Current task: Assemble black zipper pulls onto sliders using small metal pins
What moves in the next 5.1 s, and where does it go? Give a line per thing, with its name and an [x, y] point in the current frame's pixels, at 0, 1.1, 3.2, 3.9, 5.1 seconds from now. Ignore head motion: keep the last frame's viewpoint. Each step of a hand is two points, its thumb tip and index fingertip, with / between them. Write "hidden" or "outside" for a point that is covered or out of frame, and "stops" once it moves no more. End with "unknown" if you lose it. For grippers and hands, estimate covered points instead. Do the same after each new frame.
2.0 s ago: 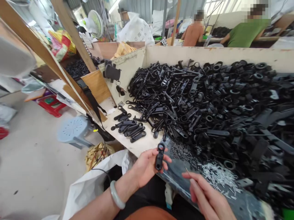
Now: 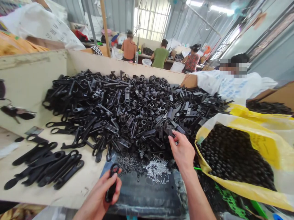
black ring-ended plastic pull: [112, 182] [114, 188] [127, 184] [126, 184] [45, 170]
flat black plastic cover strip: [170, 133] [129, 188] [125, 186] [122, 187] [43, 172]
thin metal pin tool: hidden hidden hidden [142, 169] [93, 160]
left hand: [120, 171]/[120, 170] [110, 176]/[124, 175] [124, 199]/[127, 198] [120, 194]/[123, 197] [43, 179]/[48, 177]
right hand: [172, 135]/[173, 133] [134, 197]/[131, 191] [122, 189]/[127, 180] [122, 187]/[123, 181] [91, 166]/[91, 158]

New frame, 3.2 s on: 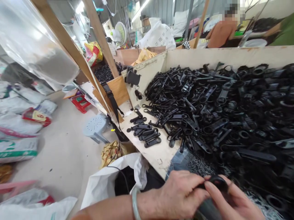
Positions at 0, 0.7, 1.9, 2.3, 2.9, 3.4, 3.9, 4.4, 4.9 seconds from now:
black ring-ended plastic pull: [210, 183] [211, 183] [148, 129] [140, 121] hidden hidden hidden hidden hidden
flat black plastic cover strip: [208, 183] [206, 182] [147, 130] [140, 122] hidden hidden hidden hidden hidden
black ring-ended plastic pull: hidden hidden [172, 138] [170, 127] [213, 170] [199, 173] [200, 173] [192, 174] [206, 184]
thin metal pin tool: hidden [242, 185] [174, 139] [168, 134] [249, 151] [239, 153] [233, 165] [227, 179] [238, 189]
left hand: [211, 194]/[208, 195] [204, 185]/[206, 191] [148, 134]/[148, 134] [146, 125]/[141, 117] [224, 163]/[219, 166] [201, 167]/[206, 164] [204, 168]/[207, 165] [198, 169]/[199, 166] [221, 180]/[211, 172]
right hand: [205, 183]/[206, 178] [208, 182]/[205, 177] [174, 143]/[172, 137] [172, 136]/[172, 139] [240, 152]/[238, 152] [239, 155]/[235, 155] [245, 168]/[240, 168] [225, 176]/[222, 179] [228, 198]/[216, 185]

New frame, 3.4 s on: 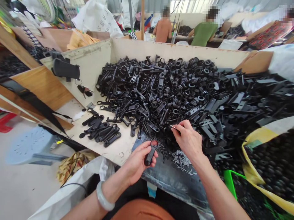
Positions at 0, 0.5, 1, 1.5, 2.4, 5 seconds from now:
black ring-ended plastic pull: [150, 153] [152, 153] [146, 156] [153, 161] [160, 167] [146, 171]
thin metal pin tool: [174, 127] [172, 137] [169, 149] [173, 154] [184, 166] hidden
left hand: [151, 148]/[156, 144] [154, 148]/[156, 144] [149, 150]/[151, 147] [159, 153]/[158, 149] [164, 166]/[171, 167] [150, 176]/[146, 183]
right hand: [174, 129]/[172, 129] [176, 137]/[174, 138] [167, 148]/[167, 150] [166, 164]/[159, 158] [169, 164]/[166, 163] [155, 176]/[153, 165]

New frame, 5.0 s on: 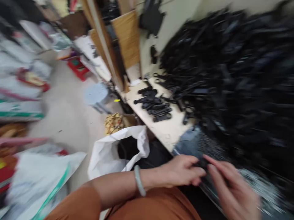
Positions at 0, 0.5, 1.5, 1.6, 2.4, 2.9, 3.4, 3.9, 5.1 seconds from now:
black ring-ended plastic pull: [201, 165] [208, 169] [202, 165] [189, 146] [197, 143] [195, 144] [190, 142] [195, 148] [209, 160]
thin metal pin tool: hidden [242, 174] [261, 177] [264, 178] [238, 174] [220, 174] hidden hidden [269, 193]
left hand: [209, 175]/[201, 178] [228, 182]/[217, 177] [218, 178]/[209, 173] [201, 154]/[196, 154] [198, 146]/[194, 148] [194, 146]/[195, 143] [185, 142]/[191, 141] [221, 155]/[202, 155] [235, 171]/[220, 171]
right hand: [212, 177]/[208, 163] [225, 167]/[210, 157] [228, 182]/[222, 164] [257, 180]/[245, 173] [244, 174]/[231, 172] [228, 172]/[215, 168] [227, 172]/[216, 168] [233, 178]/[221, 172] [236, 174]/[229, 174]

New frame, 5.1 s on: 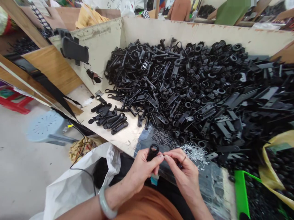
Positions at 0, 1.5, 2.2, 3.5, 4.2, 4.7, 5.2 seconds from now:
black ring-ended plastic pull: [152, 153] [160, 158] [155, 153] [156, 153] [157, 160] [141, 130] [164, 148]
flat black plastic cover strip: hidden hidden hidden hidden hidden [228, 119] [191, 142]
thin metal pin tool: [183, 160] hidden hidden [160, 157] [195, 136] [225, 117] hidden
left hand: [165, 154]/[161, 159] [161, 175]/[164, 167] [160, 155]/[159, 158] [159, 154]/[159, 159] [162, 162]/[164, 158] [147, 132]/[144, 130] [172, 145]/[169, 142]
right hand: [167, 156]/[164, 158] [165, 159]/[164, 159] [167, 163]/[160, 153] [171, 165]/[160, 157] [172, 176]/[164, 166] [222, 118]/[222, 118] [201, 143]/[201, 143]

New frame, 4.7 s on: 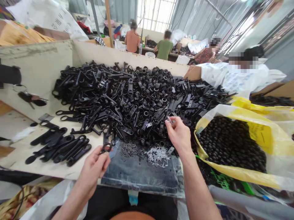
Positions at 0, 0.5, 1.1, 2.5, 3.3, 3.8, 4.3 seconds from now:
black ring-ended plastic pull: [105, 150] [128, 162] [116, 163] [126, 166] [129, 167] [127, 164] [47, 141]
flat black plastic cover strip: [171, 121] [149, 147] [127, 167] [128, 168] [127, 170] [125, 167] [45, 143]
thin metal pin tool: [169, 120] hidden hidden hidden [139, 163] [124, 151] [114, 142]
left hand: [110, 150]/[109, 149] [133, 156]/[133, 153] [117, 155]/[122, 152] [133, 168]/[132, 161] [138, 171]/[141, 169] [126, 170]/[133, 168] [55, 147]/[59, 140]
right hand: [167, 121]/[168, 120] [155, 146]/[156, 145] [135, 173]/[130, 170] [137, 168]/[134, 162] [129, 168]/[129, 164] [125, 167]/[126, 169] [111, 146]/[112, 143]

